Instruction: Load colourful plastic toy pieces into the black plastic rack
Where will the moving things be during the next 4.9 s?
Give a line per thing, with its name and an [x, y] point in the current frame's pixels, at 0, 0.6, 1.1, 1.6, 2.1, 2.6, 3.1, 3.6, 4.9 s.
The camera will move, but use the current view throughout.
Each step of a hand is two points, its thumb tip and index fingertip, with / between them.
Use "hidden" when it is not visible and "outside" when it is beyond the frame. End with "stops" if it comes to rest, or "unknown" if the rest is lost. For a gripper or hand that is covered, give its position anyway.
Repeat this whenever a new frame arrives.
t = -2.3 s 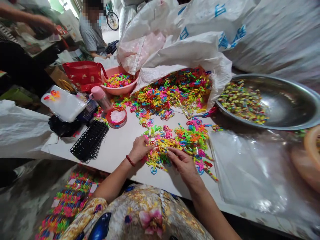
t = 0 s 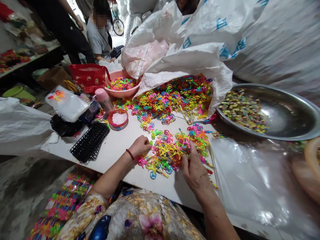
pink toy bicycle with blue and red wheels: hidden hidden [157, 148] [153, 150] [155, 153] [156, 154] [160, 150] [160, 152] [139, 161]
left hand: [150, 144]/[147, 145] [147, 128]/[147, 124] [155, 150]/[157, 147] [152, 141]/[149, 142] [153, 144]/[152, 149] [155, 147]/[153, 151] [157, 143]/[156, 148] [157, 144]/[156, 150] [97, 149]/[81, 138]
right hand: [183, 156]/[188, 140] [168, 162]/[164, 157] [161, 147]/[159, 146] [156, 159]/[156, 147] [158, 157]/[158, 155] [158, 161]/[156, 158] [165, 155]/[163, 152] [163, 158]/[162, 154] [138, 167]/[135, 163]

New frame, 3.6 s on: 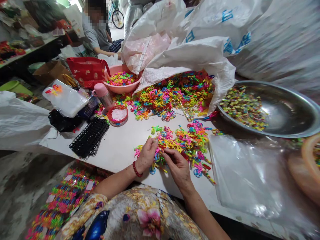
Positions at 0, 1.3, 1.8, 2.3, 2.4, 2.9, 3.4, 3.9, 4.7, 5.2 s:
black plastic rack: hidden [95, 130] [94, 136] [121, 157] [126, 155] [130, 153] [129, 145] [129, 145] [128, 145] [127, 149]
pink toy bicycle with blue and red wheels: [160, 148] [139, 157] [148, 145] [149, 156] [154, 159] [149, 157] [120, 157] [117, 158] [115, 160] [116, 162]
left hand: [158, 140]/[156, 146] [97, 145]/[81, 134] [93, 141]/[82, 131] [117, 155]/[117, 153] [122, 153]/[121, 151] [123, 160]/[119, 154] [120, 163]/[112, 150] [118, 163]/[110, 148] [108, 157]/[114, 153] [125, 163]/[112, 150]
right hand: [163, 154]/[162, 150] [138, 163]/[136, 159] [146, 148]/[149, 144] [155, 159]/[155, 158] [155, 162]/[154, 160] [144, 165]/[145, 160] [114, 162]/[114, 157] [117, 162]/[114, 163] [117, 164]/[112, 165] [167, 150]/[166, 149]

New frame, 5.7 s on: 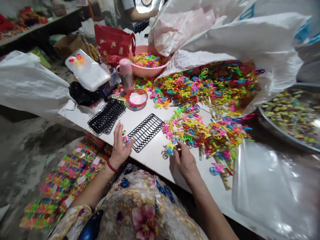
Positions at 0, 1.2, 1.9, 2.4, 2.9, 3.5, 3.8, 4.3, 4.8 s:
yellow toy bicycle with blue wheels: [171, 148] [139, 136] [131, 132] [132, 130] [130, 135] hidden hidden hidden hidden
pink toy bicycle with yellow-green wheels: hidden hidden hidden hidden [166, 129] [167, 129] [145, 128] [132, 129] [133, 131]
left hand: [133, 140]/[123, 124] [117, 128]/[125, 126] [118, 127]/[124, 125] [120, 130]/[124, 121] [136, 137]/[133, 124] [133, 136]/[135, 135] [132, 136]/[132, 124] [132, 136]/[129, 122] [132, 136]/[133, 124]
right hand: [175, 150]/[175, 144] [137, 138]/[136, 141] [131, 135]/[128, 137] [131, 133]/[130, 136] [131, 139]/[127, 137] [173, 132]/[170, 131] [146, 132]/[144, 133] [132, 132]/[129, 133] [132, 135]/[129, 133]

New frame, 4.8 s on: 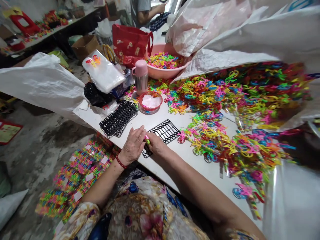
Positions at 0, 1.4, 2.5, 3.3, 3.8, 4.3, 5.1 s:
black plastic rack: [159, 137] [160, 140] [161, 140] [163, 140] [163, 140] [164, 140] [163, 143]
pink toy bicycle with red wheels: [183, 136] [147, 136] hidden hidden hidden hidden hidden
yellow toy bicycle with green wheels: hidden [183, 144] [170, 138] [151, 137] [153, 138] [153, 137] hidden
left hand: [143, 143]/[146, 131] [146, 142]/[146, 127] [148, 142]/[153, 133] [147, 140]/[153, 127] [150, 140]/[157, 128] [149, 139]/[157, 126] [154, 138]/[154, 135]
right hand: [143, 141]/[139, 138] [146, 140]/[144, 137] [168, 141]/[165, 140] [148, 141]/[145, 135] [150, 138]/[146, 133] [151, 138]/[147, 133] [195, 130]/[192, 131]

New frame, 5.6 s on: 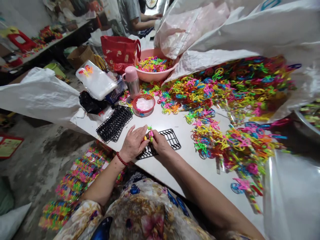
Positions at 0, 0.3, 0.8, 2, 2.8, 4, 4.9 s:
black plastic rack: [158, 144] [158, 144] [160, 150] [170, 156] [171, 158] stops
pink and yellow toy bicycle: hidden hidden [236, 151] [164, 147] [167, 152] hidden hidden
yellow toy bicycle: hidden hidden hidden hidden [233, 155] [167, 146] [171, 153]
left hand: [148, 141]/[148, 126] [148, 143]/[151, 131] [151, 147]/[154, 139] [161, 152]/[167, 139] [166, 154]/[169, 146] [165, 153]/[170, 142] [173, 157]/[177, 146]
right hand: [149, 137]/[148, 137] [147, 140]/[143, 137] [231, 152]/[227, 146] [163, 148]/[159, 145] [237, 153]/[237, 151] [168, 150]/[163, 144] [210, 137]/[211, 135]

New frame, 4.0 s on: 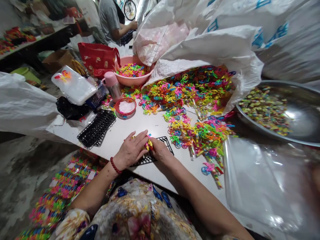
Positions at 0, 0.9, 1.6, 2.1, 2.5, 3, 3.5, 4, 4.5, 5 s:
yellow toy bicycle: hidden [181, 130] [156, 141] [152, 147] [155, 150] [154, 150] hidden hidden hidden hidden
green toy bicycle with blue wheels: hidden hidden hidden hidden hidden [173, 141] [159, 143] [156, 150] hidden hidden
pink toy bicycle with orange wheels: hidden hidden hidden hidden hidden hidden hidden [190, 143] [185, 146] [172, 143]
left hand: [146, 149]/[149, 138] [153, 152]/[156, 141] [151, 152]/[156, 138] [151, 154]/[156, 138] [156, 155]/[159, 140] [154, 154]/[157, 142] [152, 153]/[158, 139] [158, 154]/[162, 141] [160, 149]/[163, 141] [161, 144]/[166, 138]
right hand: [150, 147]/[146, 142] [183, 131]/[184, 129] [154, 144]/[152, 143] [153, 147]/[150, 145] [168, 144]/[162, 140] [175, 143]/[170, 140] [158, 145]/[155, 144] [161, 147]/[158, 144] [186, 149]/[186, 146] unknown

